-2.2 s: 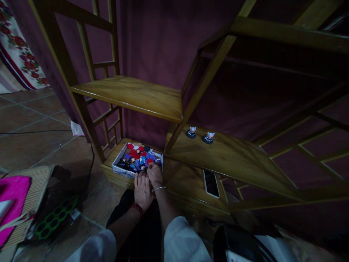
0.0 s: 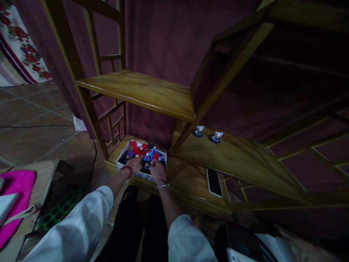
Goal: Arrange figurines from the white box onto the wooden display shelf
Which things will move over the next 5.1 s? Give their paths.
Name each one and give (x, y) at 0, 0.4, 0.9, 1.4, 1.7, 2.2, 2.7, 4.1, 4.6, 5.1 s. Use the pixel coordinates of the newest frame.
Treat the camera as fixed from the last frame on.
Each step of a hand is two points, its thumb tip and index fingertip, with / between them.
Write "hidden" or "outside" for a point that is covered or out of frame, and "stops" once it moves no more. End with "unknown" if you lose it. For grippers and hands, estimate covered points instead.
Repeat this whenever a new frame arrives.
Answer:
left hand: (141, 163)/(145, 155) (142, 164)/(144, 158) (141, 163)/(142, 160) (139, 162)/(140, 159) (140, 160)/(138, 156) (140, 161)/(141, 155) (140, 161)/(141, 158) unknown

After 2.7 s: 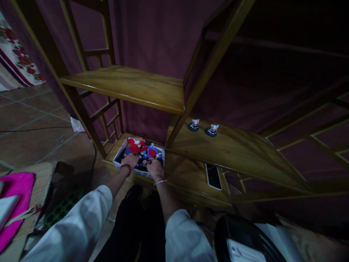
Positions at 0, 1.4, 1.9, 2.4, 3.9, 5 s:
right hand: (149, 163)/(147, 161) (122, 168)/(120, 171) (126, 176)/(125, 166) (133, 164)/(126, 169) (149, 166)/(146, 162) (147, 162)/(155, 156)

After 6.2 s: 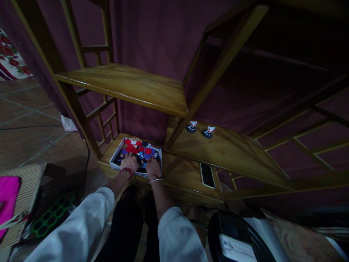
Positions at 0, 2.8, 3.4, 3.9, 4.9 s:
small white cat figurine on a dark round base: hidden hidden (144, 145) (142, 148) (145, 165)
left hand: (139, 161)/(137, 161) (145, 151)/(147, 140) (146, 149)/(147, 146) (143, 151)/(143, 149) (143, 167)/(148, 160)
right hand: (151, 159)/(151, 157) (151, 158)/(152, 156) (151, 158)/(151, 157) (150, 158)/(151, 157) (151, 167)/(151, 163)

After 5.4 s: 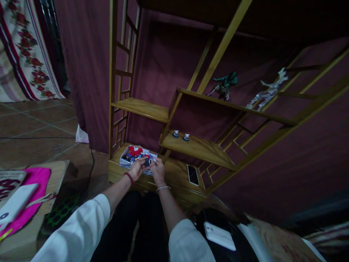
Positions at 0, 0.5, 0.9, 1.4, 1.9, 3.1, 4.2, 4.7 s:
small white cat figurine on a dark round base: (149, 162) (152, 164) (154, 165) (155, 168) (156, 169) (154, 171) (163, 170) (170, 164)
left hand: (145, 162)/(148, 157) (148, 165)/(149, 159) (149, 166)/(149, 160) (149, 169)/(149, 164) (151, 170)/(151, 165) (149, 169)/(150, 171) (160, 174)/(159, 166) (167, 168)/(166, 162)

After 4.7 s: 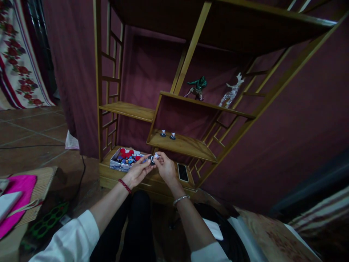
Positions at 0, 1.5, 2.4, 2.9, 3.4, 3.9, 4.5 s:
small white cat figurine on a dark round base: (154, 158) (172, 148) (181, 145) (184, 145) (187, 143) (188, 141) (187, 139)
left hand: (151, 161)/(151, 156) (171, 151)/(170, 146) (179, 148)/(179, 144) (182, 147)/(184, 144) (182, 147)/(185, 144) (185, 147)/(187, 143) (187, 146)/(188, 142)
right hand: (155, 159)/(155, 155) (171, 153)/(171, 148) (179, 150)/(180, 145) (182, 150)/(183, 145) (186, 148)/(186, 143) (187, 145)/(187, 140) (187, 143)/(187, 140)

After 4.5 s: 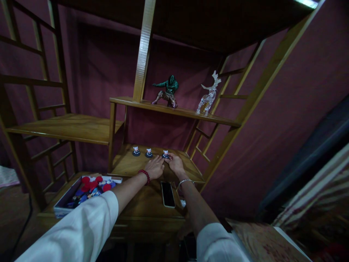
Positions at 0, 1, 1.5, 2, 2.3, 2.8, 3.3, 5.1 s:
left hand: (164, 166)/(165, 159) (164, 165)/(164, 159) (164, 165)/(164, 159) (163, 164)/(163, 160) (161, 167)/(161, 167) (155, 181)/(160, 176) (132, 200)/(142, 190) unknown

